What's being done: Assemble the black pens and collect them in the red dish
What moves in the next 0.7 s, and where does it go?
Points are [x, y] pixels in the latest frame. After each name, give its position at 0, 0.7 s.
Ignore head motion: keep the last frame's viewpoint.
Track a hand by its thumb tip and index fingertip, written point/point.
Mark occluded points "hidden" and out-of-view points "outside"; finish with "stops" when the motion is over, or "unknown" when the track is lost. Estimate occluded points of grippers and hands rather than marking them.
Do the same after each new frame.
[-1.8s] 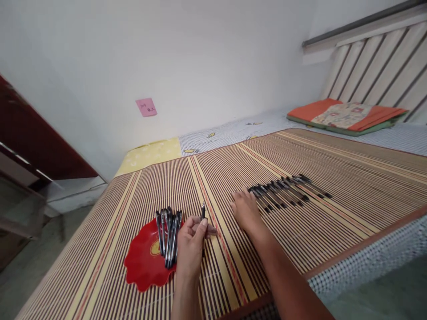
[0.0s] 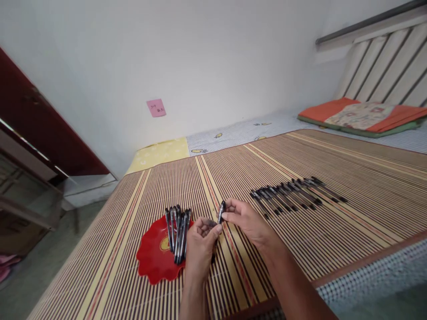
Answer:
black pen: [220, 219] [171, 221]
left hand: [223, 224]/[214, 226] [173, 225]/[171, 224]
right hand: [221, 215]/[221, 212] [214, 212]/[212, 213]

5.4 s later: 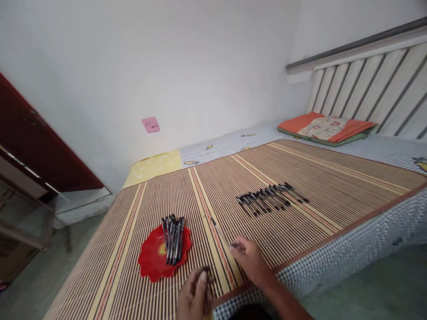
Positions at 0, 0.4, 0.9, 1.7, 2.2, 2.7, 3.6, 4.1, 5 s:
black pen: [222, 235] [213, 242] [210, 245] [214, 249] [215, 252] [208, 248] [207, 248] [207, 252] [199, 260]
thin black pen refill: hidden hidden [239, 209] [221, 206] [220, 209] [208, 220] hidden hidden hidden
right hand: [231, 245]/[231, 250] [239, 226]/[237, 226] [246, 212]/[244, 214] [218, 213]/[220, 212] [217, 216]/[218, 215] [207, 228]/[207, 229] [202, 235]/[206, 230] [205, 236]/[205, 229] [201, 232]/[207, 239]

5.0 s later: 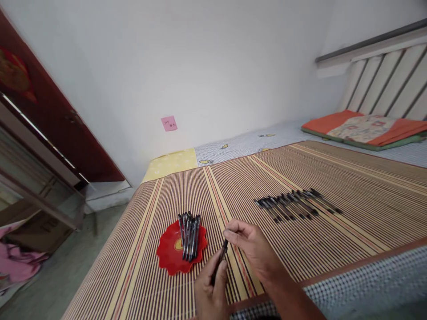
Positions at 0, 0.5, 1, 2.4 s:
black pen: [220, 260] [217, 251] [217, 253] [225, 252]
left hand: [225, 261]/[224, 250] [219, 261]/[220, 258] [215, 263]/[219, 264] [221, 267]/[229, 273]
right hand: [223, 232]/[229, 240] [240, 216]/[233, 215] [256, 205]/[253, 205] [230, 227]/[228, 224]

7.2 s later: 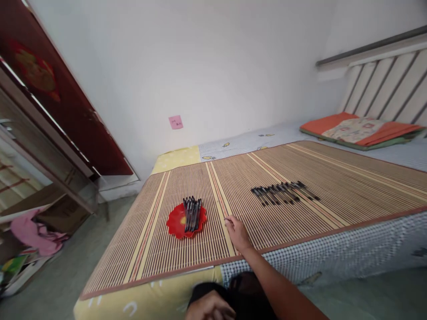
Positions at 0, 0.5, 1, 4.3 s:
right hand: [227, 221]/[223, 221] [231, 218]/[228, 223] [250, 254]/[253, 271] [253, 257]/[263, 273]

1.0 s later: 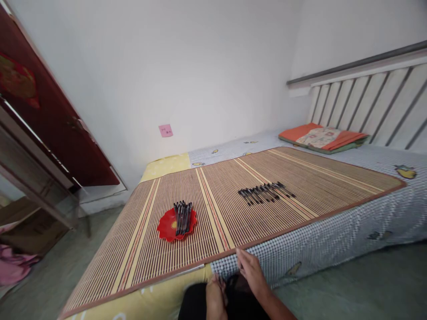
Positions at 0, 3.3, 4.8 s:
left hand: [223, 266]/[222, 281] [237, 275]/[231, 288] unknown
right hand: [237, 249]/[241, 265] [240, 252]/[249, 267] unknown

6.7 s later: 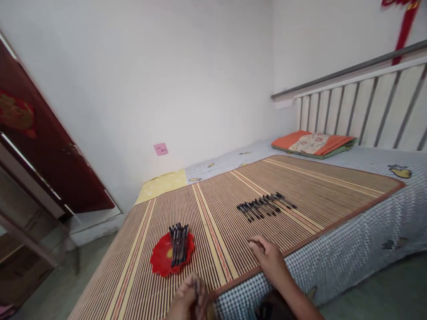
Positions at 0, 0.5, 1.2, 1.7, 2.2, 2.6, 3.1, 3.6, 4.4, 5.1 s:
black pen barrel: hidden hidden [225, 228] [212, 232] [210, 229] [212, 229] [213, 227] [218, 227] [217, 226] [213, 223]
thin black pen refill: hidden hidden hidden hidden hidden [240, 215] [218, 202] [219, 200] [217, 201] hidden
left hand: [199, 271]/[193, 281] [203, 230]/[199, 232] [219, 233]/[217, 233] [213, 227]/[212, 229] [212, 226]/[212, 225] [213, 225]/[214, 225] [215, 226]/[215, 224] [219, 226]/[221, 225] [217, 228]/[220, 225] [214, 227]/[216, 224]
right hand: [251, 241]/[249, 244] [247, 216]/[248, 216] [230, 231]/[230, 233] [221, 231]/[221, 234] [249, 217]/[249, 219] [247, 218]/[247, 220] [220, 210]/[221, 210] [217, 210]/[217, 209] [215, 213]/[216, 213] [217, 212]/[212, 210]

